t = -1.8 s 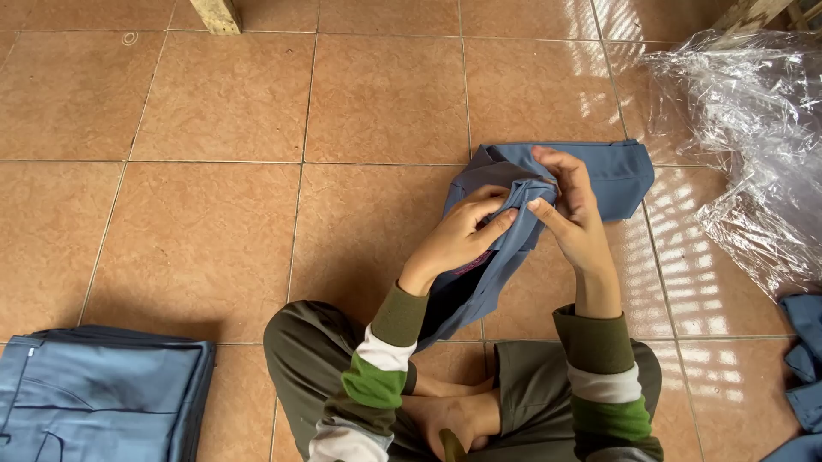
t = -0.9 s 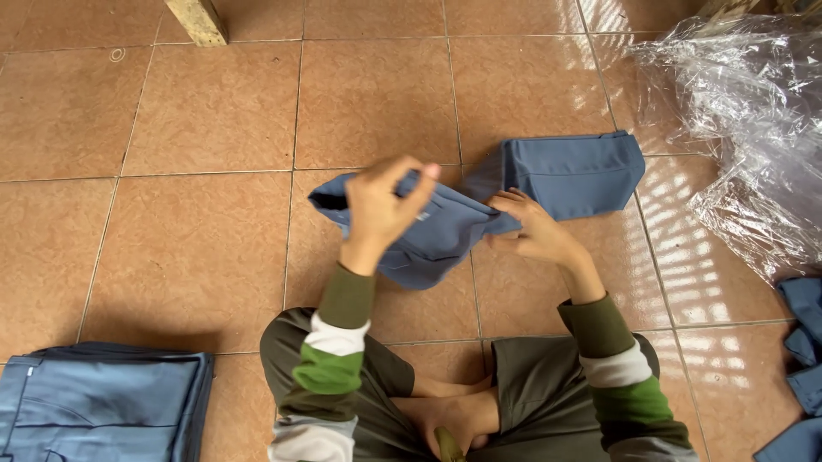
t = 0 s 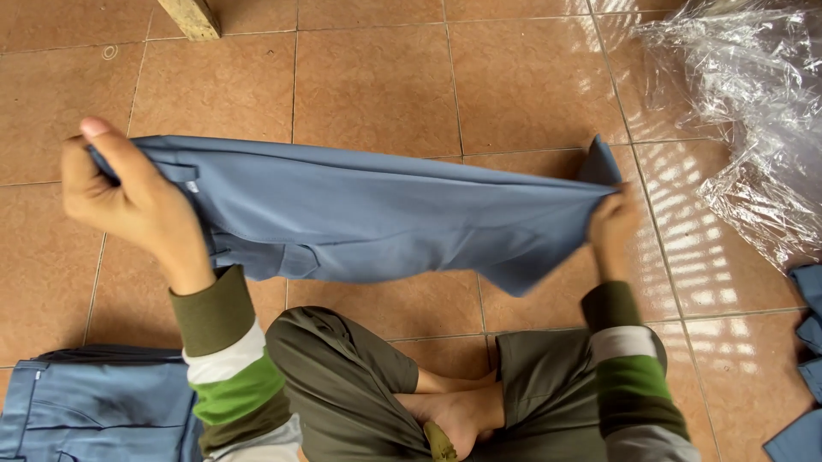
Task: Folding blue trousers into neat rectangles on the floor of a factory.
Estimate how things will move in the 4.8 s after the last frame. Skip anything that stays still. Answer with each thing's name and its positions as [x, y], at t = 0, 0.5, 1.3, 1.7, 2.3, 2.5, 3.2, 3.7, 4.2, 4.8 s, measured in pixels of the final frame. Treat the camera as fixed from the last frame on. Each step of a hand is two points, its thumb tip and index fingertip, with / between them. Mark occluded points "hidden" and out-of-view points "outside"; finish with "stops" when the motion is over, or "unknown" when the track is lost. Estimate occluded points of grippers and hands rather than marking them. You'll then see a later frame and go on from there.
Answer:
blue trousers: [385, 216] [446, 223] [447, 221] [407, 206] stops
left hand: [86, 124]/[127, 177] [205, 106]/[209, 140] [424, 255]/[390, 224] [346, 232]/[301, 212] [429, 268]/[389, 232] [427, 278]/[390, 233] stops
right hand: [618, 198]/[606, 189] [662, 147]/[656, 142] [579, 243]/[608, 230] [576, 239]/[562, 268] [579, 233]/[570, 251] [575, 224]/[569, 241] [590, 215]/[600, 219] [621, 210]/[619, 204] [625, 220]/[662, 215] [618, 204]/[631, 207]

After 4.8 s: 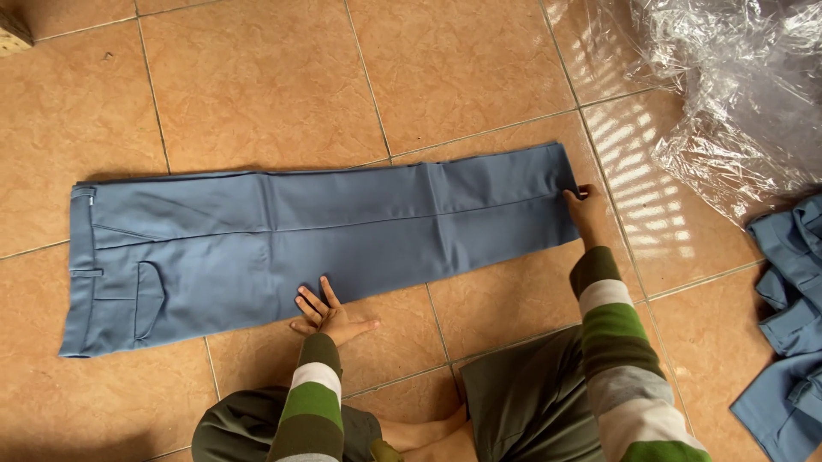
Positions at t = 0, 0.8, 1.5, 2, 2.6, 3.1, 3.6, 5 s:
blue trousers: [327, 239] [329, 243] [326, 242] [321, 236] [317, 238] [324, 234] [324, 226] [336, 253]
left hand: [376, 324]/[318, 276] [377, 324]/[319, 278] [362, 258]/[346, 230] [339, 233]/[291, 214] [365, 227]/[332, 201] [338, 226]/[301, 208] [347, 225]/[313, 202] [399, 270]/[373, 243]
right hand: [563, 189]/[576, 188] [566, 186]/[576, 182] [424, 224]/[434, 198] [489, 209]/[506, 182] [384, 210]/[388, 176] [488, 169]/[503, 142] [535, 180]/[548, 158] [544, 204]/[558, 186]

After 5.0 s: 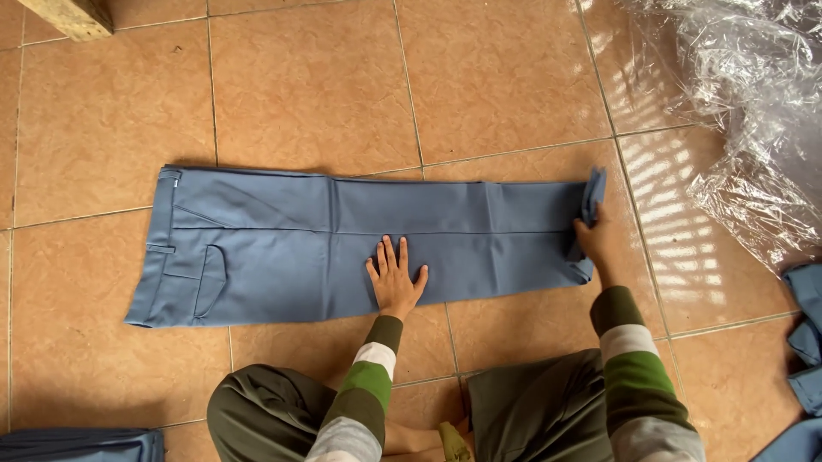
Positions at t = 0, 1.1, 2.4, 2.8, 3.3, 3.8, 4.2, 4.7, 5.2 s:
blue trousers: [366, 244] [331, 247] [314, 246] [365, 254] [371, 250] [368, 251] [366, 250] [364, 251] [370, 247]
left hand: [424, 267]/[402, 238] [421, 242]/[414, 232] [342, 254]/[326, 238] [393, 270]/[374, 250] [414, 253]/[396, 219] [426, 254]/[403, 224] [412, 254]/[386, 224] [401, 253]/[384, 224] [402, 249]/[380, 221]
right hand: [575, 220]/[592, 205] [460, 260]/[471, 238] [468, 239]/[482, 234] [521, 230]/[523, 239] [524, 208]/[543, 201] [469, 250]/[484, 218] [481, 231]/[502, 205] [472, 209]/[476, 182] [421, 247]/[426, 217]

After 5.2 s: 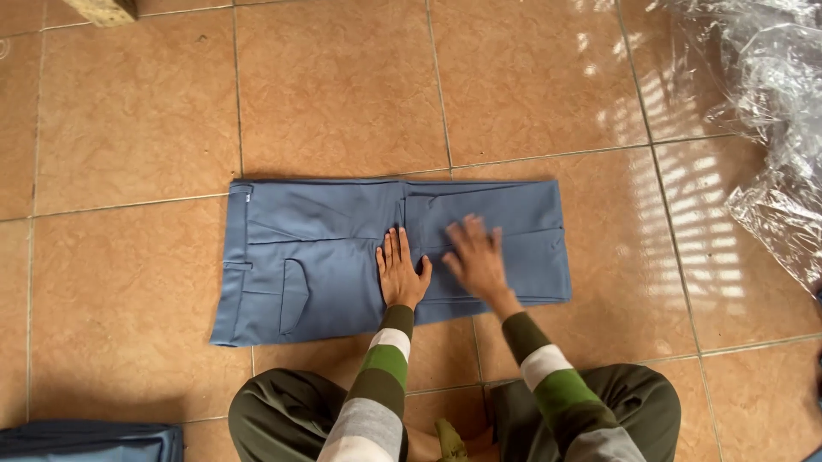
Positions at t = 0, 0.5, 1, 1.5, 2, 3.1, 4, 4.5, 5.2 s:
blue trousers: [392, 254] [387, 253] [394, 258] [466, 254] [480, 255] [481, 249] [449, 263] [441, 265] [439, 266]
left hand: [424, 257]/[403, 227] [423, 258]/[400, 229] [399, 280]/[371, 253] [468, 288]/[442, 256] [415, 293]/[393, 265] [394, 289]/[375, 272] [371, 299]/[363, 276] [370, 298]/[363, 285] [364, 296]/[361, 272]
right hand: [445, 256]/[451, 225] [534, 236]/[557, 215] [551, 239]/[557, 232] [620, 240]/[629, 236] [613, 231]/[638, 221] [517, 242]/[536, 221] [381, 274]/[392, 253] [376, 284]/[384, 250] [499, 265]/[526, 243]

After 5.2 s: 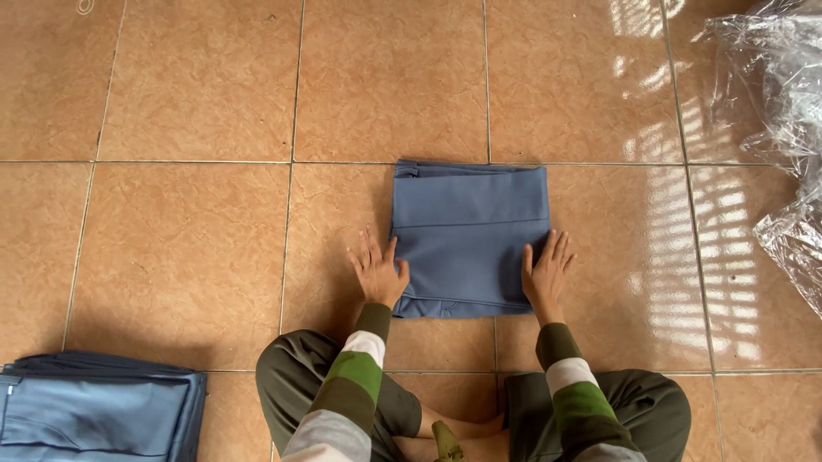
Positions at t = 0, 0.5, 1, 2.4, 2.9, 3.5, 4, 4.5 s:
blue trousers: [469, 240] [466, 237] [463, 236] [582, 104] [497, 213] [477, 232] stops
left hand: [394, 261]/[395, 238] [441, 229]/[423, 199] [441, 229]/[419, 200] [437, 224]/[449, 227] [446, 256]/[418, 243] [460, 256]/[452, 229] [418, 259]/[393, 236] [457, 227]/[450, 198]
right hand: [526, 245]/[554, 228] [470, 227]/[476, 198] [517, 218]/[538, 198] [575, 160]/[575, 130] [497, 291]/[487, 246] [469, 259]/[484, 233] [516, 267]/[533, 241] [463, 229]/[471, 202]

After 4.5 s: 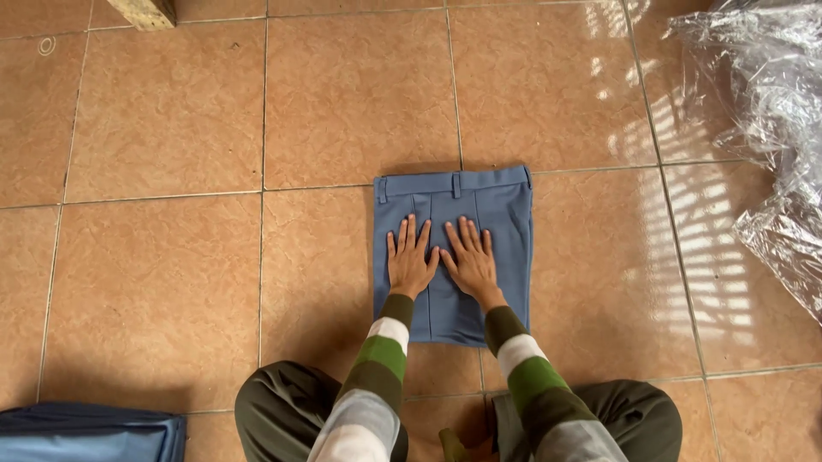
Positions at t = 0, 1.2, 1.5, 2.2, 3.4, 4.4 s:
blue trousers: [452, 254] [455, 255] [452, 251] [455, 267] [328, 230] outside
left hand: [436, 248]/[427, 220] [416, 197]/[389, 176] [390, 223]/[372, 233] [408, 245]/[393, 246] [246, 254]/[250, 245] outside
right hand: [441, 251]/[448, 223] [505, 205]/[529, 181] [505, 230]/[528, 235] [506, 241]/[516, 249] [387, 189]/[390, 181] outside/[28, 391]

